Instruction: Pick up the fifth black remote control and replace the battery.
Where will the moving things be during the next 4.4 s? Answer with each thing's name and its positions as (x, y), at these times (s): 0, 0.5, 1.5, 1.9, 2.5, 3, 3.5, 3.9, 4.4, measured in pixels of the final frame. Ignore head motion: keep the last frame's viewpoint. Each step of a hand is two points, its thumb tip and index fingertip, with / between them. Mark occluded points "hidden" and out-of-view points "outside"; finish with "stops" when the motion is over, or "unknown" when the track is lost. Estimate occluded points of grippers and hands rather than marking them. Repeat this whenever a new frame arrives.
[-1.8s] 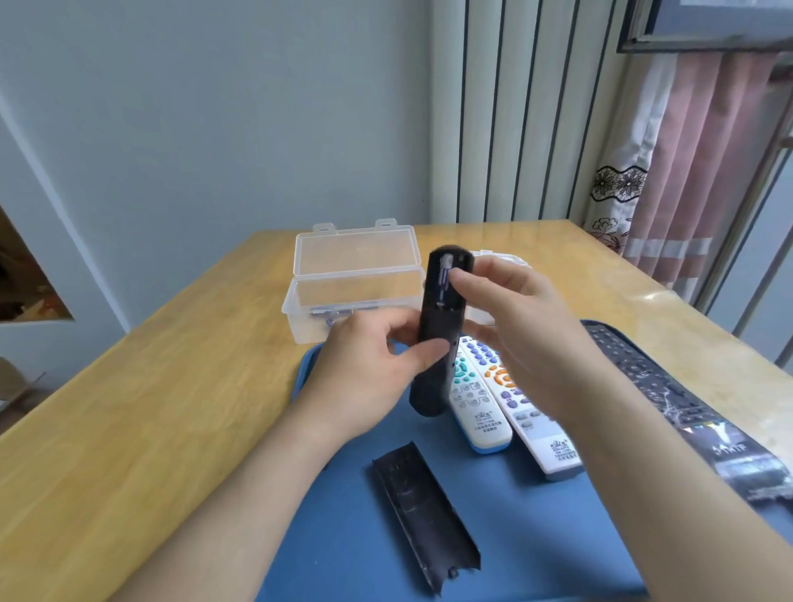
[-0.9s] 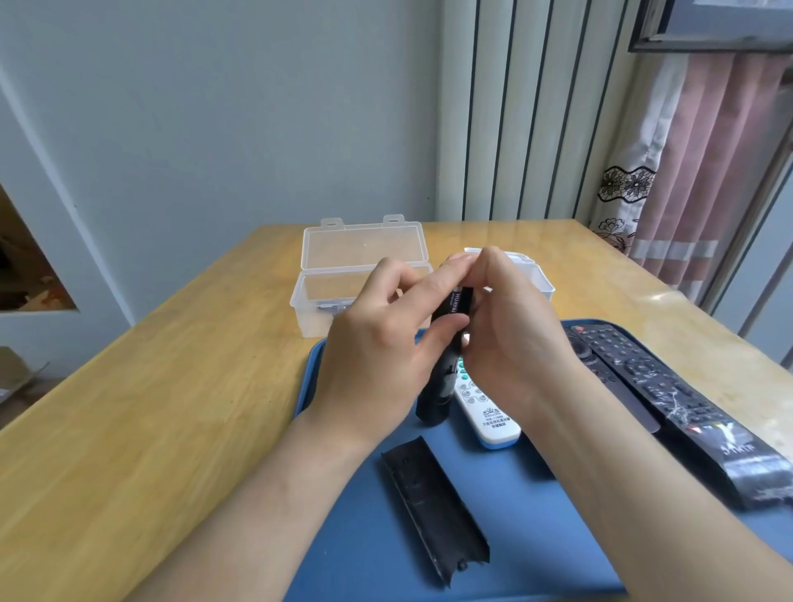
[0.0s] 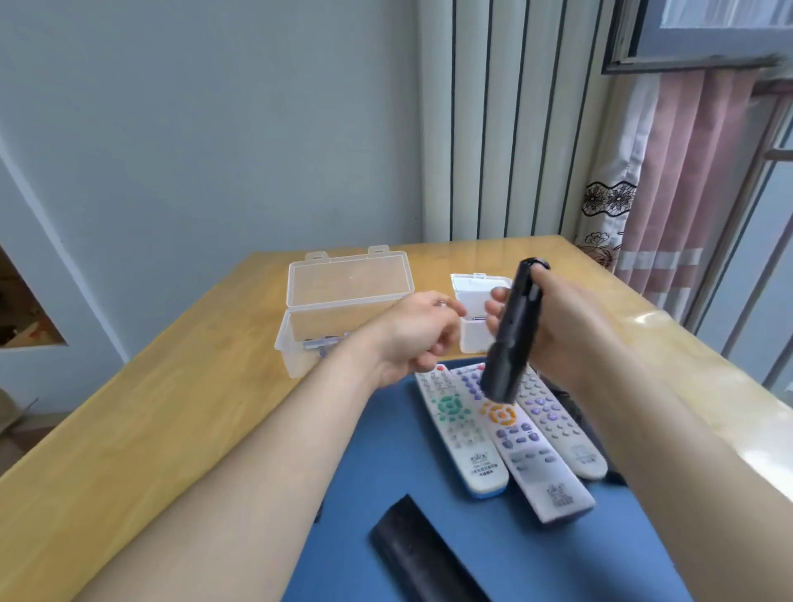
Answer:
rounded black remote: (515, 331) (523, 329) (413, 343) (429, 339) (435, 366) (444, 402) (440, 411) (436, 410) (417, 419)
purple AAA battery: (429, 333) (476, 316) hidden hidden hidden hidden hidden hidden hidden
purple AAA battery: hidden hidden (380, 333) (392, 316) (382, 296) (392, 335) (431, 356) (440, 356) (413, 349)
purple AAA battery: hidden hidden hidden hidden (361, 335) (353, 356) (355, 357) stops
left hand: (452, 329)/(463, 319) (455, 289)/(487, 281) (365, 330)/(368, 332) (381, 318)/(380, 327) (348, 313)/(367, 296) (413, 355)/(385, 301) (448, 376)/(439, 322) (450, 370)/(445, 323) (420, 369)/(399, 319)
right hand: (521, 268)/(498, 280) (515, 274)/(507, 277) (394, 305)/(401, 300) (403, 305)/(407, 296) (385, 310)/(382, 320) (395, 343)/(393, 357) (448, 299)/(400, 356) (443, 311)/(398, 351) (418, 309)/(375, 355)

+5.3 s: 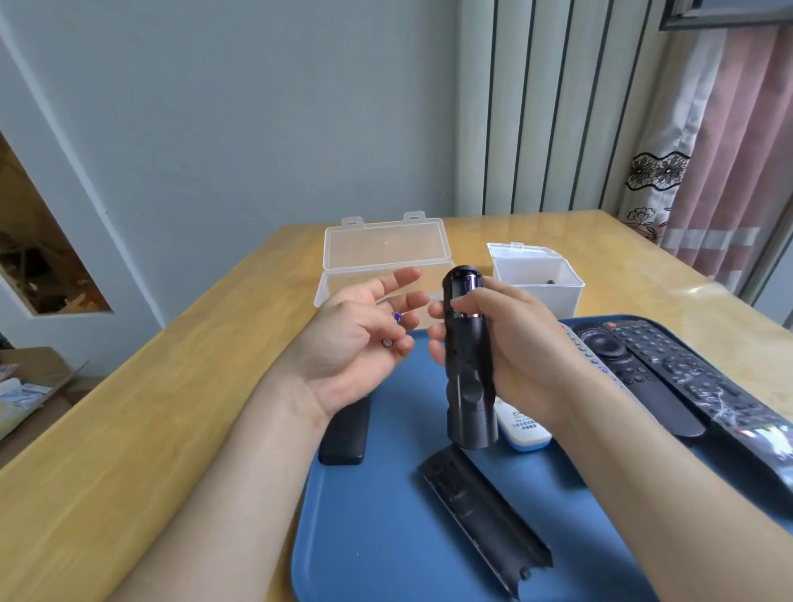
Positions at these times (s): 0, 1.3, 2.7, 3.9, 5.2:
rounded black remote: (468, 357) (474, 359) (493, 344) (475, 418) (478, 301)
long black battery cover: (486, 519) (486, 519) (486, 519) (411, 322) (465, 298)
purple AAA battery: (472, 288) (482, 289) (506, 272) hidden hidden
purple AAA battery: (393, 328) (435, 296) (492, 268) hidden hidden
left hand: (402, 339)/(422, 279) (442, 305)/(456, 271) (453, 337)/(463, 323) (427, 317)/(412, 295) (457, 332)/(459, 292)
right hand: (446, 307)/(435, 294) (433, 293)/(435, 289) (483, 271)/(466, 270) (436, 267)/(376, 354) (508, 229)/(478, 270)

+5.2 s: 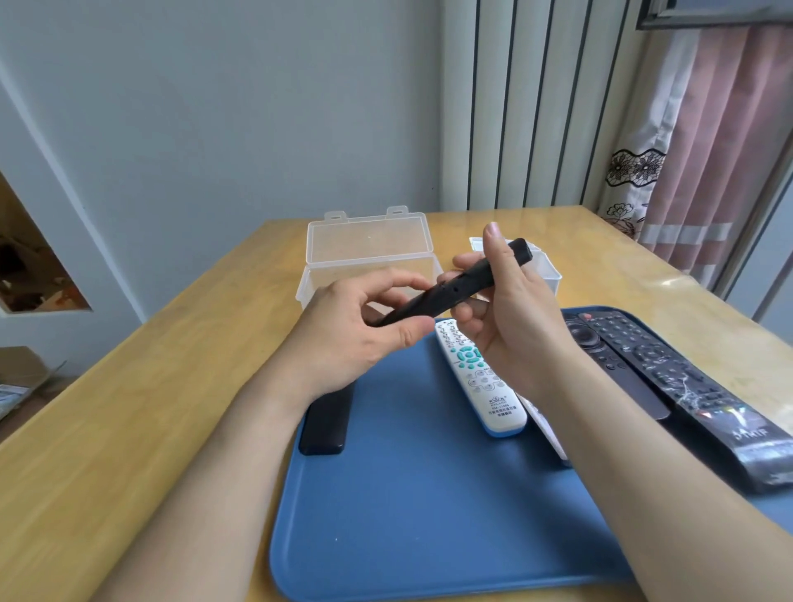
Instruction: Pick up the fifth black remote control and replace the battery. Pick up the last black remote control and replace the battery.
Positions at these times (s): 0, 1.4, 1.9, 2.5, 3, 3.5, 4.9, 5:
rounded black remote: (452, 290) (469, 321) (426, 340) (424, 382) (435, 383) (435, 395) stops
long black battery cover: (446, 290) (471, 323) (430, 341) hidden hidden hidden hidden hidden
flat black remote: (328, 412) (328, 412) (328, 412) (328, 412) (321, 422) (363, 291) (432, 296) (427, 305)
short black battery cover: hidden hidden hidden hidden hidden (392, 340) (385, 395) (366, 408)
left hand: (435, 322)/(437, 283) (447, 404)/(468, 310) (442, 372)/(461, 320) (432, 366)/(432, 341) (383, 368)/(340, 374) (370, 272)/(392, 263) (403, 340)/(415, 366) (399, 360)/(408, 381)
right hand: (484, 222)/(456, 262) (495, 237)/(467, 263) (442, 258)/(438, 264) (437, 355)/(438, 337) (406, 385)/(410, 358) (385, 290)/(354, 330) (456, 257)/(419, 294) (447, 260)/(414, 299)

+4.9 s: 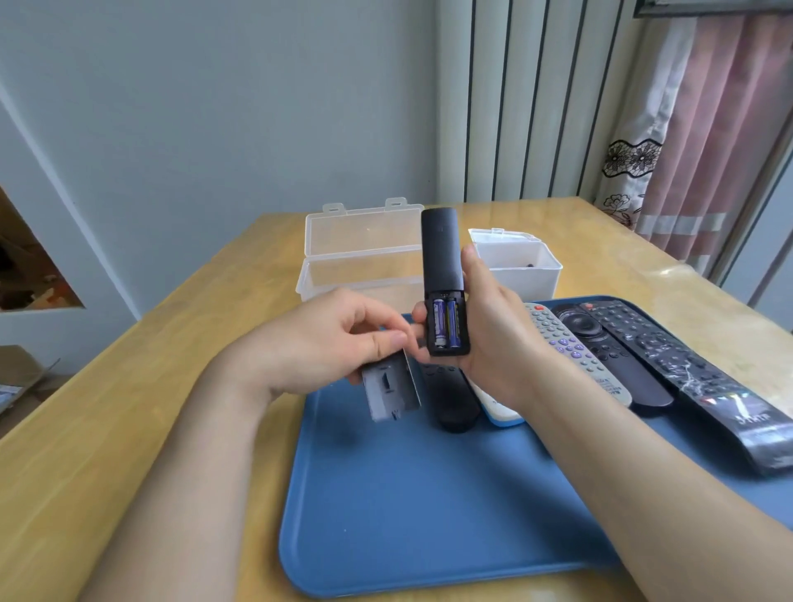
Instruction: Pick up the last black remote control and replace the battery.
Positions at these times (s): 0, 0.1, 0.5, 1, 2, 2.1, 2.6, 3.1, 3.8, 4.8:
flat black remote: (444, 282) (439, 291) (436, 278) (426, 288) (433, 274) (418, 283) (423, 320) (434, 339) (425, 349) (589, 271)
short black battery cover: (390, 386) (372, 399) (368, 454) stops
purple AAA battery: (439, 323) (434, 329) (432, 318) (416, 296) (380, 245) (366, 242) (385, 269) (404, 297) hidden (515, 221)
purple AAA battery: (454, 323) (448, 328) (444, 319) (435, 331) (453, 305) (451, 299) (441, 270) (453, 281) (442, 284) hidden
left hand: (408, 331)/(420, 357) (404, 350)/(413, 372) (440, 334)/(444, 303) (418, 302)/(428, 294) (381, 251)/(413, 220) (361, 248)/(394, 214) (423, 288)/(426, 310) (450, 304)/(437, 275) (449, 304)/(458, 254) (503, 220)/(525, 221)
right hand: (459, 246)/(422, 285) (451, 250)/(416, 290) (452, 242)/(410, 280) (436, 245)/(390, 292) (426, 263)/(411, 277) (417, 297)/(401, 285) (431, 259)/(417, 254) (451, 264)/(434, 265) (448, 272)/(429, 274) (567, 231)/(554, 231)

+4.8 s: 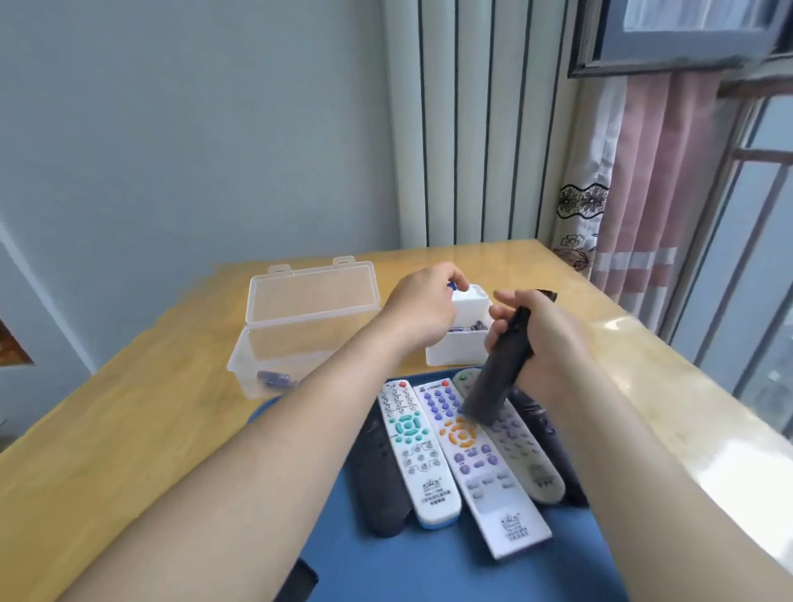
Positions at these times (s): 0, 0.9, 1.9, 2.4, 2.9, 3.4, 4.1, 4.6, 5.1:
flat black remote: (508, 357) (375, 328) (363, 373) (361, 426) (370, 420) (356, 437) (321, 475) (329, 447) (342, 437)
purple AAA battery: (275, 377) (275, 377) (301, 336) (300, 387) (313, 388) (338, 391) (295, 394) (310, 370) (336, 370)
purple AAA battery: (278, 384) (278, 384) (289, 349) (286, 411) (262, 452) hidden hidden (247, 427) (278, 393)
left hand: (441, 286)/(463, 285) (276, 384)/(286, 363) (305, 342)/(305, 318) (292, 374)/(290, 372) (294, 388)/(320, 379) (322, 408)/(337, 380) (307, 406)/(298, 360) (230, 404)/(236, 348) (281, 385)/(276, 355)
right hand: (502, 296)/(489, 297) (353, 334)/(343, 333) (298, 357)/(309, 362) (304, 393)/(308, 401) (321, 384)/(319, 381) (357, 337)/(316, 385) (288, 359)/(242, 423) (305, 384)/(281, 393) (282, 407)/(299, 395)

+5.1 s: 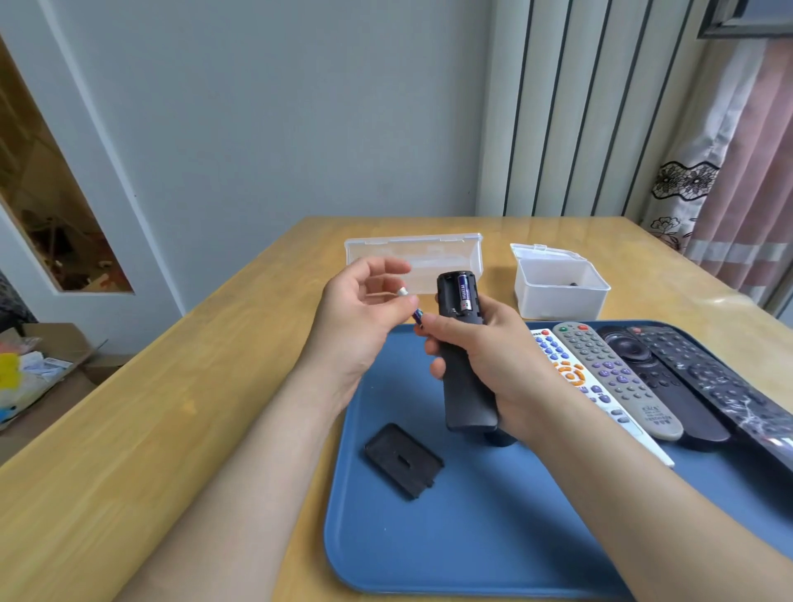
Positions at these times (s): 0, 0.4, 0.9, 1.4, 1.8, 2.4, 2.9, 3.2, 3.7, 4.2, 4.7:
flat black remote: (466, 353) (453, 363) (454, 365) (470, 364) (477, 353) (464, 374) (461, 385) (427, 282) (489, 290) (482, 297) (493, 301)
short black battery cover: (403, 460) (403, 460) (403, 460) (403, 460) (410, 461) (397, 331) (387, 351) (347, 323) (378, 321) (402, 332) (419, 323)
purple AAA battery: (465, 293) (437, 299) (438, 294) (456, 294) (468, 283) (445, 314) (432, 329) (374, 275) (432, 309) (432, 310) (456, 309)
purple AAA battery: (411, 307) (415, 286) (424, 293) (444, 295) (455, 285) (432, 316) (419, 336) (374, 285) (435, 321) (433, 321) (458, 316)
left hand: (411, 301)/(411, 273) (417, 280)/(409, 266) (433, 291)/(424, 287) (427, 305)/(442, 284) (408, 481)/(404, 435) (415, 362)/(411, 330) (419, 299)/(412, 329) (359, 271)/(362, 290) (396, 276)/(406, 288) (427, 294)/(411, 310) (443, 343)/(438, 313)
right hand: (417, 317)/(425, 313) (442, 284)/(405, 312) (441, 292)/(409, 314) (442, 301)/(424, 313) (452, 294)/(441, 303) (413, 336)/(409, 335) (399, 360)/(398, 353) (462, 283)/(460, 274) (494, 259)/(463, 260) (472, 271)/(454, 279) (481, 272)/(476, 284)

